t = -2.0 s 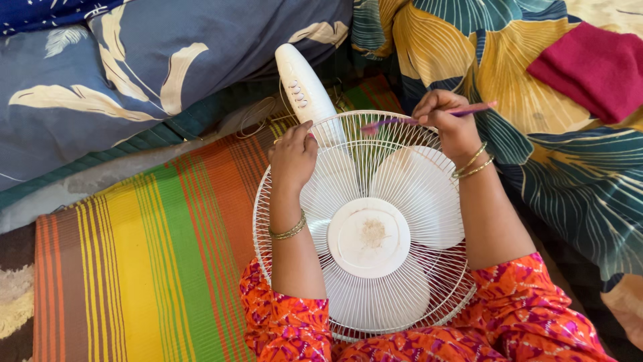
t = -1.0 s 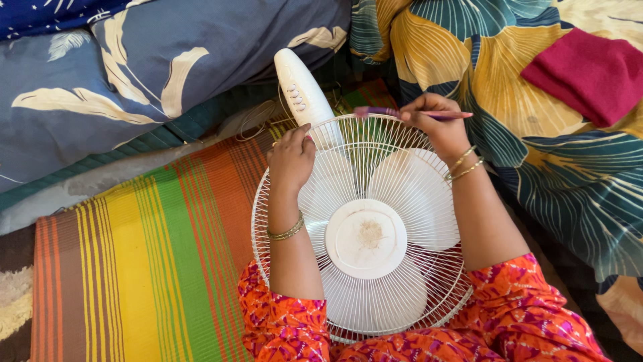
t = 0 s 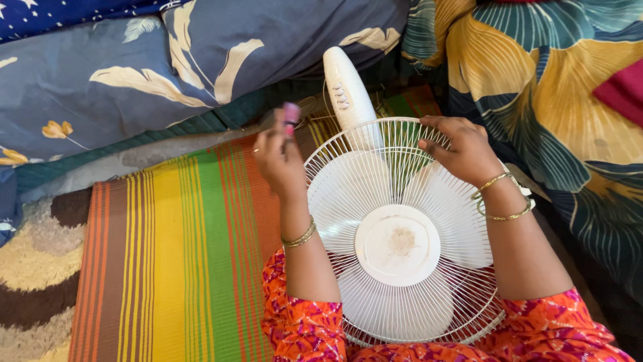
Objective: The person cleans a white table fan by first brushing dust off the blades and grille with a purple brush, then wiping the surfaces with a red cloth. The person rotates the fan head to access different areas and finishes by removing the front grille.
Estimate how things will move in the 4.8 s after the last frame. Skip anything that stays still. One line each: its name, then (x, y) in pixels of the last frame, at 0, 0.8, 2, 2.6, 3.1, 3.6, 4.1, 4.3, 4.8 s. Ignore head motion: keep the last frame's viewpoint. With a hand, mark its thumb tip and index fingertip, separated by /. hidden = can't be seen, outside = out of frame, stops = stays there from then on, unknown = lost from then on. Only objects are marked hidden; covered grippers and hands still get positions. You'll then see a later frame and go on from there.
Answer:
white table fan: (397, 236) (396, 237) (393, 232) (392, 228) (391, 227) (390, 226) (390, 227) (391, 222) (391, 221)
purple and pink toothbrush: (287, 131) (296, 157) (283, 171) (295, 195) (272, 193) (272, 195) (276, 205) (293, 208) (297, 213)
left hand: (287, 139)/(283, 114) (311, 151)/(327, 136) (289, 161)/(299, 146) (306, 183)/(314, 167) (280, 187)/(285, 165) (280, 181)/(286, 168) (281, 192)/(285, 178) (296, 199)/(302, 183) (303, 198)/(308, 179)
right hand: (420, 147)/(424, 123) (421, 147)/(424, 123) (419, 145)/(423, 119) (421, 142)/(424, 117) (422, 141)/(426, 116) (423, 139)/(426, 123) (420, 140)/(424, 123) (422, 136)/(424, 120) (425, 134)/(427, 119)

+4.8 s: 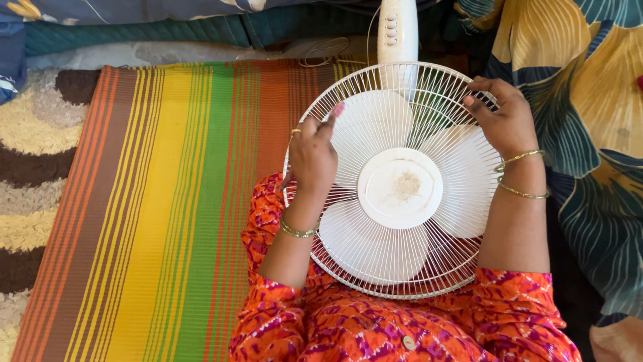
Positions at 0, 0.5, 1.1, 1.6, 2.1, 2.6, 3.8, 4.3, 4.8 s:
white table fan: (400, 181) (401, 179) (396, 178) (387, 166) (400, 163) (409, 173) (395, 188) (385, 191) (385, 191)
purple and pink toothbrush: (311, 145) (319, 152) (312, 139) (320, 144) (350, 164) (368, 163) (450, 120) (473, 129) (459, 145)
left hand: (322, 132)/(333, 113) (332, 143)/(346, 124) (326, 131)/(341, 112) (333, 137)/(349, 115) (364, 158)/(375, 132) (372, 166)/(370, 147) (416, 71)/(411, 66) (405, 73)/(404, 63) (406, 73)/(404, 63)
right hand: (465, 101)/(473, 86) (465, 99)/(472, 85) (467, 100)/(476, 87) (445, 95)/(466, 72) (443, 95)/(455, 80) (377, 192)/(371, 172) (477, 128)/(471, 115) (497, 157)/(480, 134) (479, 162)/(465, 140)

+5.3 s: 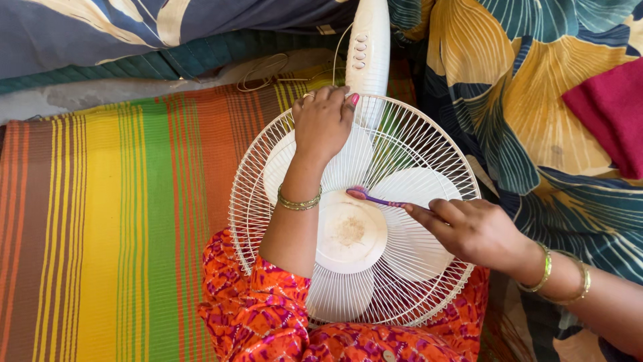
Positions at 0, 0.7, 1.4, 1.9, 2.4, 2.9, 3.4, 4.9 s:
purple and pink toothbrush: (404, 205) (433, 149) (433, 130) (435, 133) (430, 146) (429, 142) (433, 140) (438, 156)
left hand: (348, 103)/(346, 90) (350, 104)/(347, 91) (348, 104)/(345, 91) (347, 104)/(344, 91) (345, 103)/(342, 91) (343, 106)/(340, 92) (346, 104)/(341, 92) (332, 97)/(326, 92)
right hand: (440, 218)/(412, 206) (452, 164)/(447, 155) (449, 139)/(439, 124) (456, 143)/(437, 129) (453, 159)/(431, 144) (448, 156)/(427, 140) (453, 152)/(437, 137) (458, 165)/(446, 156)

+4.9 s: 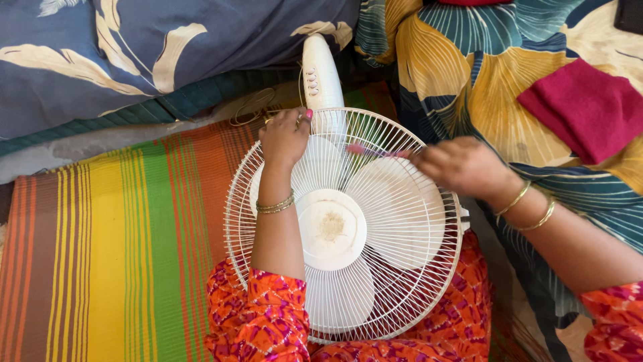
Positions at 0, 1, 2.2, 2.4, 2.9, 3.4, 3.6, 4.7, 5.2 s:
white table fan: (331, 221) (329, 218) (325, 217) (326, 217) (346, 236) stops
purple and pink toothbrush: (404, 155) (400, 165) (391, 181) (397, 172) (418, 135) (427, 133) (431, 142) (420, 184) (418, 187)
left hand: (308, 115)/(304, 112) (303, 112)/(300, 112) (300, 114)/(298, 112) (300, 114)/(298, 113) (363, 139)/(354, 115) stops
right hand: (424, 162)/(411, 154) (419, 171)/(407, 162) (402, 186)/(395, 175) (412, 175)/(405, 166) (425, 143)/(427, 135) (435, 142)/(439, 134) (443, 151)/(444, 144) (441, 201)/(438, 187) (434, 204)/(438, 189)

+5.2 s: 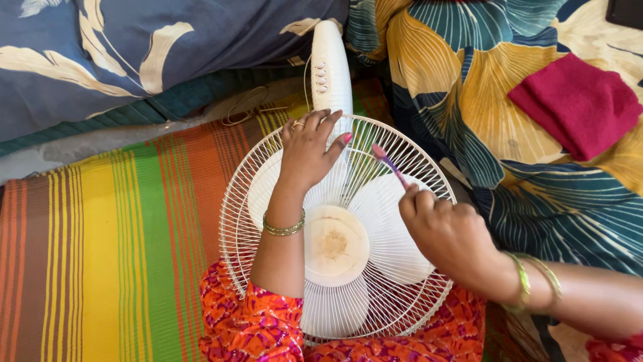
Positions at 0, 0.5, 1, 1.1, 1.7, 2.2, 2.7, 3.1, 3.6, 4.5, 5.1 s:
white table fan: (333, 234) (331, 235) (333, 233) (331, 229) (336, 222) (335, 223) (330, 223) stops
purple and pink toothbrush: (406, 185) (391, 130) (311, 139) (289, 136) (265, 151) (235, 137) (236, 146) (234, 138) (233, 148) (231, 143) (231, 153)
left hand: (348, 137)/(339, 114) (348, 132)/(346, 109) (293, 104)/(308, 90) (262, 107)/(271, 86) (241, 124)/(249, 106) (245, 136)/(237, 104) (254, 134)/(259, 115) (251, 132)/(261, 118) (252, 135)/(259, 119) (252, 128)/(258, 119) (261, 134)/(261, 123)
right hand: (421, 202)/(425, 187) (413, 137)/(402, 136) (383, 161)/(380, 160) (371, 158)/(371, 154) (308, 99)/(327, 115) (312, 97)/(331, 111) stops

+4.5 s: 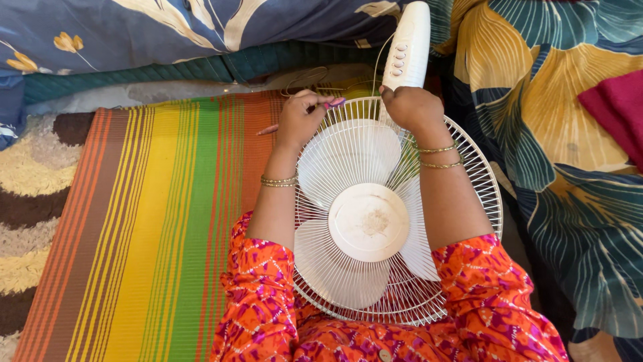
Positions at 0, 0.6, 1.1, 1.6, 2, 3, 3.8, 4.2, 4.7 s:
purple and pink toothbrush: (300, 117) (300, 125) (310, 151) (311, 158) (318, 184) (314, 176) (304, 159) (306, 165) (318, 196)
left hand: (323, 106)/(330, 99) (331, 112)/(333, 102) (332, 142)/(339, 125) (333, 150)/(344, 136) (341, 174)/(350, 162) (339, 172)/(347, 165) (320, 151)/(328, 133) (324, 156)/(331, 141) (339, 187)/(348, 173)

